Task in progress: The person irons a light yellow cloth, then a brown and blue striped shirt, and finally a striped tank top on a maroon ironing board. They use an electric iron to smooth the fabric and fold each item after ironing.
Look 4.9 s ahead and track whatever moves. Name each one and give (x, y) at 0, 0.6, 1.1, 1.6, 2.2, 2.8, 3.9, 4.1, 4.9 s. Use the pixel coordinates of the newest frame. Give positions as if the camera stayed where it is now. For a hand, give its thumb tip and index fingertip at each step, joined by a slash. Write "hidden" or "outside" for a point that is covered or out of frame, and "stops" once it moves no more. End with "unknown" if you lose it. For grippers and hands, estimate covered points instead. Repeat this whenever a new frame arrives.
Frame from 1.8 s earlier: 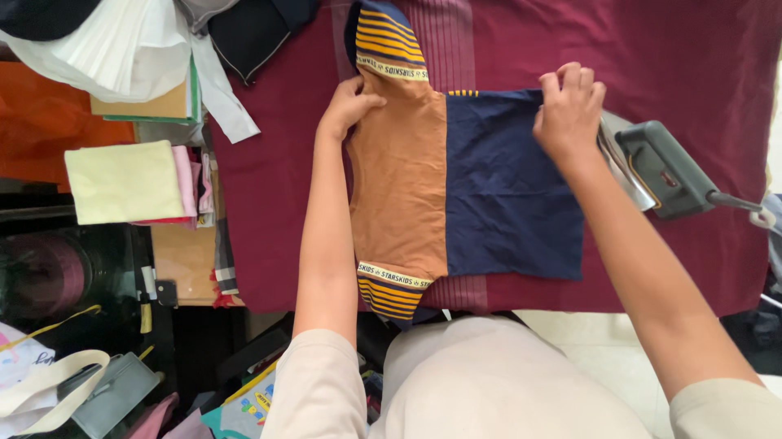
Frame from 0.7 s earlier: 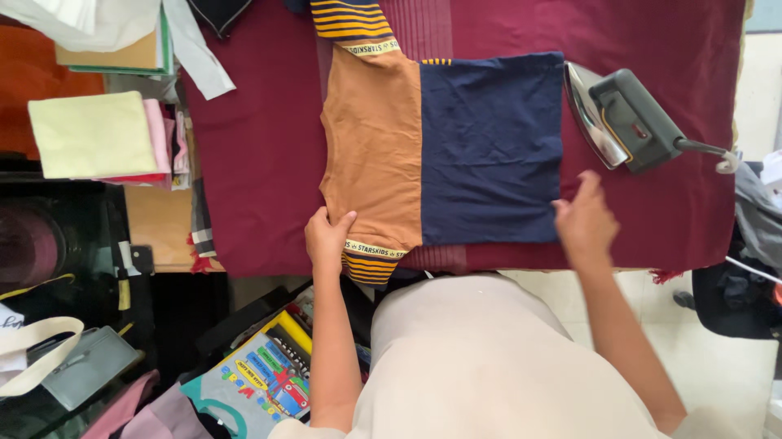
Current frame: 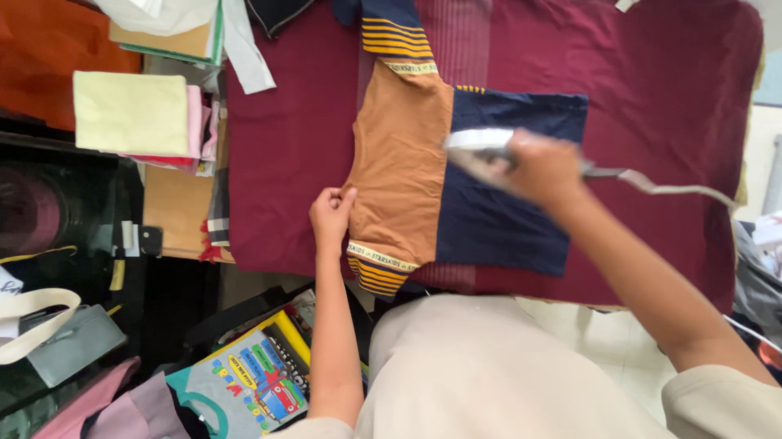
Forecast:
brown and navy shirt with yellow stripes: (450, 178) (442, 175) (435, 176) (427, 175) (435, 180) (444, 181) (464, 171) stops
grey electric iron: (503, 159) (451, 167) (405, 106) (407, 206) (411, 216) (494, 215) (554, 109) (539, 177) (520, 264)
left hand: (354, 190)/(346, 197) (345, 194)/(341, 200) (343, 199)/(339, 205) (340, 199)/(334, 207) (336, 197)/(333, 204) (354, 233)/(336, 243) (448, 210)/(421, 176) (447, 209)/(421, 175) (371, 226)/(352, 210)
right hand: (498, 160)/(526, 145) (440, 168)/(453, 150) (395, 109)/(413, 94) (400, 202)/(412, 186) (406, 222)/(416, 210) (484, 230)/(508, 222) (542, 113)/(568, 100) (536, 187)/(546, 167) (509, 275)/(521, 261)

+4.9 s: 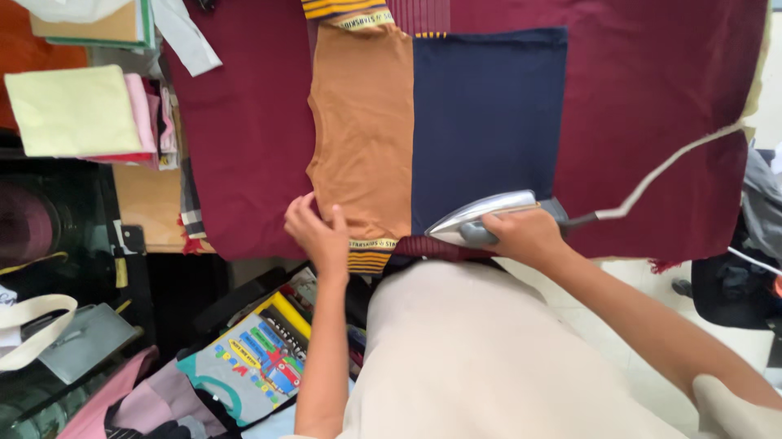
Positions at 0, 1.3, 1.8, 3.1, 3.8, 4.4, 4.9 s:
brown and navy shirt with yellow stripes: (425, 134) (405, 120) (408, 118) (414, 130) (418, 127) (422, 135) (413, 136)
grey electric iron: (495, 222) (629, 137) stops
left hand: (339, 208)/(316, 195) (285, 160)/(282, 156) (316, 190)/(305, 193) (337, 197)/(307, 175) (316, 185)/(316, 172) (338, 113)/(309, 93) (301, 90)/(294, 85)
right hand: (486, 234)/(496, 219) (529, 160)/(533, 153) (523, 173)/(530, 160) (412, 37)/(402, 25) (497, 171)/(488, 160) (475, 100)/(477, 63) (521, 84)/(513, 75)

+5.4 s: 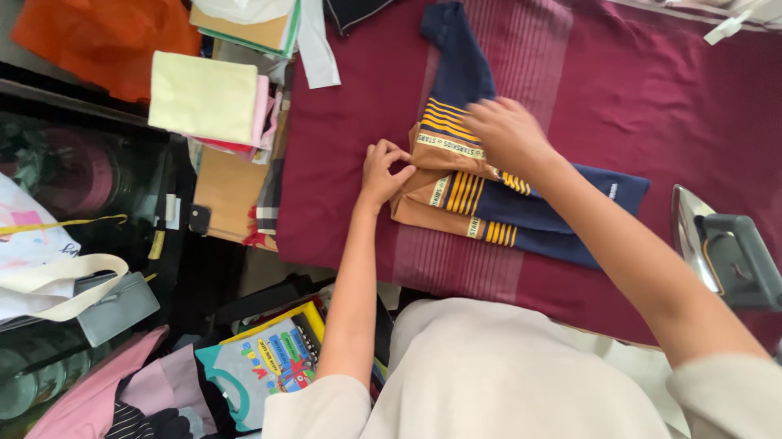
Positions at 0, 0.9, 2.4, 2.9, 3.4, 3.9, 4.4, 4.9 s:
brown and navy shirt with yellow stripes: (511, 205) (506, 209) (519, 201) (520, 203) (459, 187) (461, 185) (458, 188) (461, 203)
left hand: (412, 169)/(407, 161) (406, 162)/(415, 158) (500, 161)/(488, 121) (550, 200)/(550, 162) (443, 164)/(450, 148) (421, 163)/(430, 149) (422, 149)/(419, 142) (457, 190)/(449, 161)
right hand: (486, 144)/(471, 126) (436, 334)/(428, 315) (598, 220)/(648, 212) (594, 212)/(619, 186) (464, 189)/(477, 159) (463, 191)/(478, 158) (459, 194)/(474, 161) (496, 202)/(525, 181)

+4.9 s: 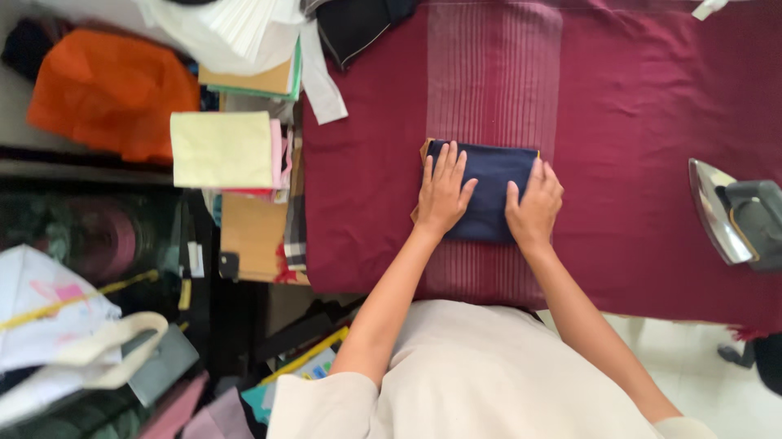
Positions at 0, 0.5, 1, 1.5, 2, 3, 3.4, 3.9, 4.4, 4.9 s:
brown and navy shirt with yellow stripes: (480, 193) (398, 295) outside outside outside stops
grey electric iron: (739, 217) (739, 217) hidden hidden hidden (690, 230) (745, 202) outside stops
left hand: (474, 181)/(461, 154) (378, 277)/(389, 259) outside outside outside (628, 292)/(633, 289) (673, 296)/(679, 294) (773, 332)/(775, 331) outside outside
right hand: (510, 186)/(535, 162) (437, 325)/(409, 324) outside outside (346, 412)/(324, 412) (689, 205)/(712, 195) (762, 207)/(730, 199) outside/(765, 346) outside outside

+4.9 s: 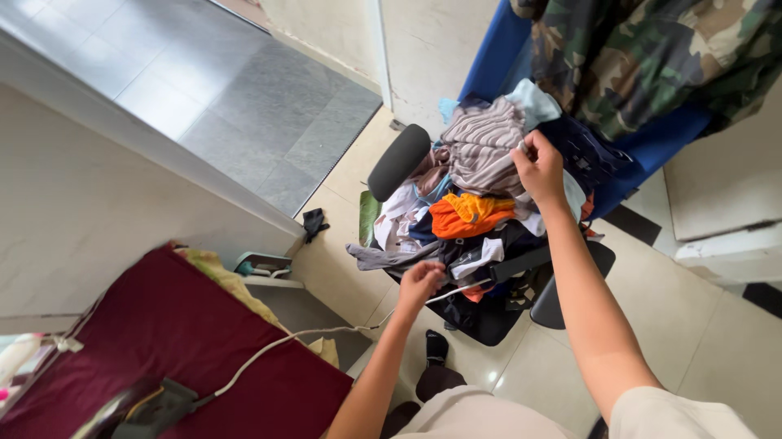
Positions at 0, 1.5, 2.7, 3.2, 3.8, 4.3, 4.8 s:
grey electric iron: (144, 412) (144, 412) (144, 412) (144, 412) (144, 412) (137, 410) outside
grey and brown striped top: (486, 146) outside outside outside outside outside outside
left hand: (437, 270)/(442, 265) outside outside outside (130, 369)/(136, 369) outside outside
right hand: (514, 156)/(525, 160) outside outside outside outside (166, 406)/(171, 379) outside

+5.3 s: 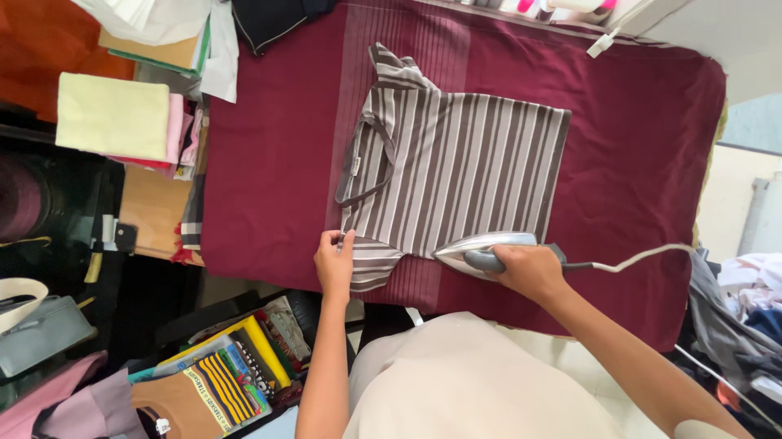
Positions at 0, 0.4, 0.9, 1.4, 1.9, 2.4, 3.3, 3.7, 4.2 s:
grey electric iron: (494, 255) (509, 132) (417, 131) (437, 149) (367, 218) (609, 207) (621, 209) stops
grey and brown striped top: (455, 173) (444, 178) (454, 173) (450, 168) (449, 172) (452, 172) (464, 262) (443, 191) (436, 166)
left hand: (351, 229)/(340, 232) (341, 190)/(324, 176) (348, 114)/(347, 109) (350, 112)/(350, 110) (348, 112)/(345, 111) (361, 210)/(347, 212) (297, 156)/(309, 155) (374, 68)/(378, 74) (343, 85)/(341, 77)
right hand: (491, 261)/(504, 248) (502, 131)/(522, 127) (410, 129)/(431, 120) (427, 153)/(448, 145) (366, 227)/(377, 215) (583, 203)/(625, 200) (643, 230)/(636, 218) (556, 119)/(554, 121) (606, 164)/(645, 148)

